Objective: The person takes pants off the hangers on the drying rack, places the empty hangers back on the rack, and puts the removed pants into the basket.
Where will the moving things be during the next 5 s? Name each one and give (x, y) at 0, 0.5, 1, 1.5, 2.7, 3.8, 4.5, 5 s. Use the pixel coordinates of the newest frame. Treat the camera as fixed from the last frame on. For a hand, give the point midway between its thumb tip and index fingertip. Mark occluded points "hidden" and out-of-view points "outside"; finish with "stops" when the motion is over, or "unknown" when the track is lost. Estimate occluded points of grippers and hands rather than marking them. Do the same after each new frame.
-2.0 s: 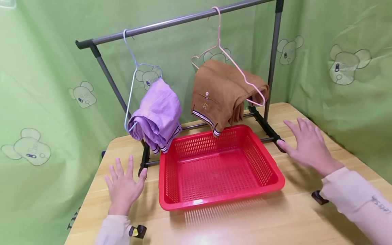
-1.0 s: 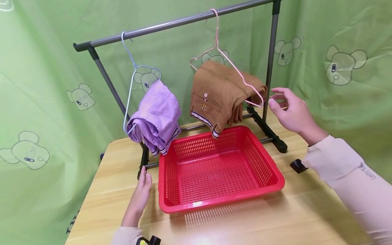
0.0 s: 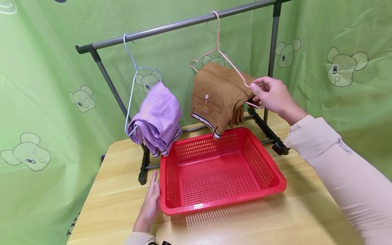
pink clothes hanger: (218, 50) (219, 50) (218, 50) (219, 50) (219, 49) (221, 47) (220, 43) (222, 42)
left hand: (166, 174) (170, 175) (172, 175) (173, 176) (175, 178) stops
right hand: (260, 87) (254, 89) (251, 88) (251, 85) (254, 81) (254, 79) (255, 76) (258, 76)

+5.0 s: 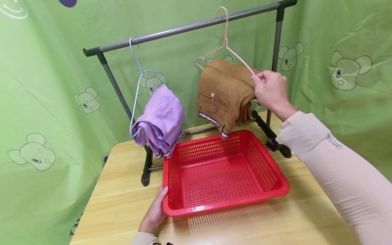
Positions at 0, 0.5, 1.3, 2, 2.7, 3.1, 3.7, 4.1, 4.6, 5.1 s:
pink clothes hanger: (226, 46) (227, 45) (226, 44) (228, 43) (229, 43) (229, 45) (228, 49) (227, 54) (227, 58) (228, 59)
brown folded pants: (225, 94) (227, 93) (226, 93) (226, 93) (227, 92) (227, 94) (225, 99) (225, 103) (226, 106) (226, 107)
right hand: (261, 79) (262, 80) (263, 78) (266, 78) (267, 80) (268, 82) (268, 86) (268, 90) (267, 94) (265, 96)

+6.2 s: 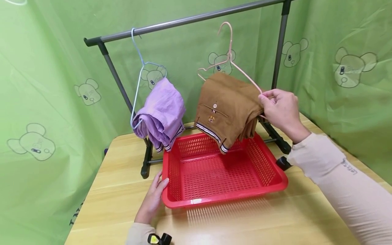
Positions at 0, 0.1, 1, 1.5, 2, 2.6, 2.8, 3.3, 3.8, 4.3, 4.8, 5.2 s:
pink clothes hanger: (230, 61) (229, 61) (228, 61) (227, 61) (226, 62) (225, 61) (225, 61) (224, 62) (225, 61) (223, 62) (223, 59) (221, 59)
left hand: (177, 172) (176, 171) (176, 154) (191, 146) (204, 141) (208, 137) (211, 136) (219, 132) (225, 131) (231, 130) (231, 129) (230, 126)

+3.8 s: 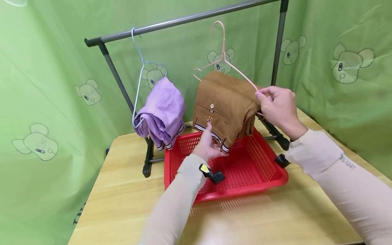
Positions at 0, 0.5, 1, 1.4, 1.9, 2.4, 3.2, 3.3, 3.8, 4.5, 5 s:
left hand: (225, 129) (231, 128) (231, 127) (230, 124) (226, 123) (216, 119) (223, 117) (223, 116) (220, 117) (223, 114) (224, 112)

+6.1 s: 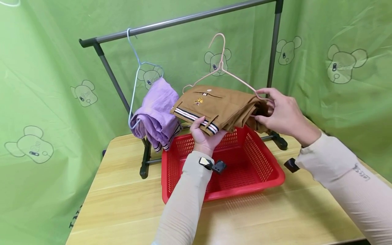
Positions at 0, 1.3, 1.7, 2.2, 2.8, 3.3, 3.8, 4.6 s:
pink clothes hanger: (221, 69) (223, 71) (225, 72) (224, 73) (224, 73) (223, 74) (226, 76) (231, 75)
left hand: (220, 112) (217, 110) (217, 108) (215, 106) (213, 108) (212, 110) stops
right hand: (264, 106) (266, 111) (267, 112) (267, 112) (268, 112) (269, 112) stops

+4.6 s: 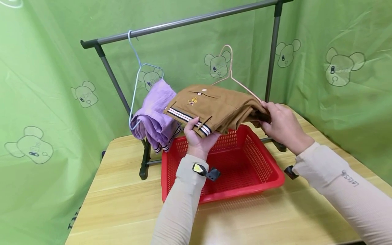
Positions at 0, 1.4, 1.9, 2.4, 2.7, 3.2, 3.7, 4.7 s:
pink clothes hanger: (231, 77) (234, 79) (245, 79) (245, 77) (243, 76) stops
brown folded pants: (216, 106) (215, 107) (213, 111) (215, 112) (217, 113) (218, 115) (218, 118) (221, 127)
left hand: (214, 112) (211, 112) (206, 113) (207, 114) (207, 114) (207, 114) (207, 116) (211, 121)
right hand: (271, 112) (274, 114) (284, 113) (287, 112) (287, 115) (287, 108) (292, 104) (294, 101)

